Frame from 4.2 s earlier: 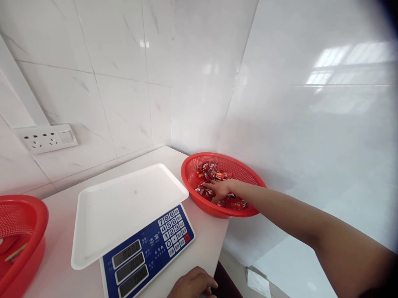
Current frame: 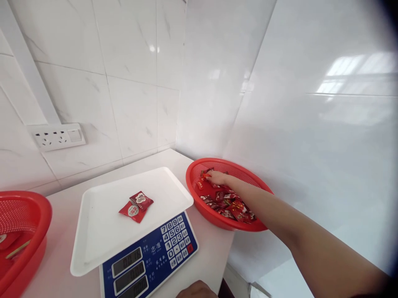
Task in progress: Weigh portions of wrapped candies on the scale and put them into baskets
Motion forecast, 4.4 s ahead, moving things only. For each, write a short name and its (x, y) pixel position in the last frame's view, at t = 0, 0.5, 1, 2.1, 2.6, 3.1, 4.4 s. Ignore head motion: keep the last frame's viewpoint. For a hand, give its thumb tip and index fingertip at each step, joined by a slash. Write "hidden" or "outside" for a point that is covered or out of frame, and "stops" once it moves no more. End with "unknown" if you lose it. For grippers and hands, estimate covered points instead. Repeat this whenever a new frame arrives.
pair of small orange-red candies: (203, 177) (202, 177) (201, 177) (159, 206) stops

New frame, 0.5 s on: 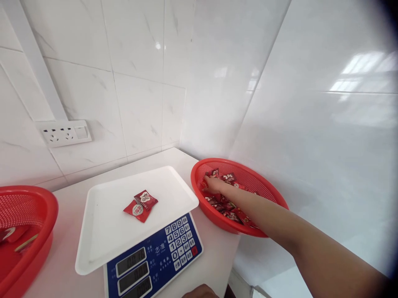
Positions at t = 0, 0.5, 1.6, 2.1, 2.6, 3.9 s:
pair of small orange-red candies: (207, 177) (206, 177) (164, 206) stops

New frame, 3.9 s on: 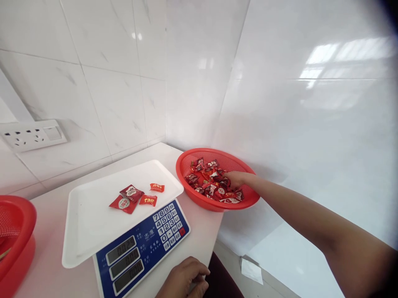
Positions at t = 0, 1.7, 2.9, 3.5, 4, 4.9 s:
red patterned candy packets: hidden (206, 192) (159, 192) stops
left hand: (202, 287)/(211, 278) (208, 291)/(208, 270) (207, 283)/(207, 278) (208, 286)/(209, 282) (206, 286)/(208, 286) (204, 286)/(207, 284)
right hand: (232, 190)/(222, 182) (206, 186)/(211, 199) (178, 209)/(172, 193) (221, 202)/(209, 186) (218, 181)/(213, 182) (221, 188)/(212, 178)

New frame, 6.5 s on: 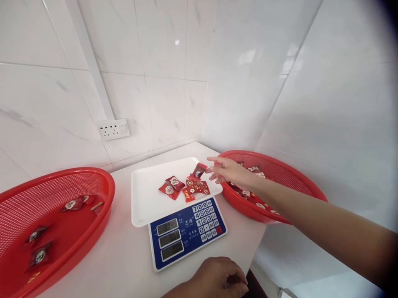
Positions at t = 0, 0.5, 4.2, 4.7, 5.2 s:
dark red candy packet: (200, 170) (184, 176) stops
right hand: (211, 169)/(207, 163) (194, 195)/(184, 188) (263, 198)/(250, 195) unknown

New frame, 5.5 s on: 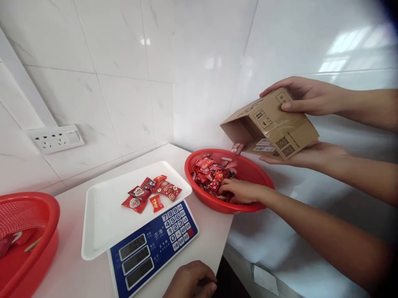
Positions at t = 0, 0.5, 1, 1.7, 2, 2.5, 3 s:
orange-red candy with yellow lettering: hidden hidden hidden (218, 223) (201, 259) (202, 264) (228, 185)
left hand: (213, 287)/(217, 285) (215, 286)/(216, 286) (212, 288)/(216, 287) (216, 288)/(215, 273) (204, 262)/(209, 282) (204, 260)/(205, 287) (207, 265)/(207, 271)
right hand: (230, 197)/(219, 196) (226, 176)/(224, 176) (224, 179)/(220, 178) (212, 208)/(209, 216) (200, 240)/(196, 248) (199, 249)/(209, 272) (234, 194)/(217, 199)

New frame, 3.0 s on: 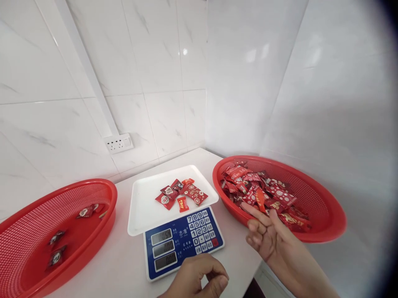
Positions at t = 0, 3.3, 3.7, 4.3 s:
left hand: (225, 276)/(227, 283) (123, 213)/(121, 190) (75, 270)/(91, 221) (141, 203)/(151, 191)
right hand: (268, 211)/(246, 212) (223, 260)/(219, 262) stops

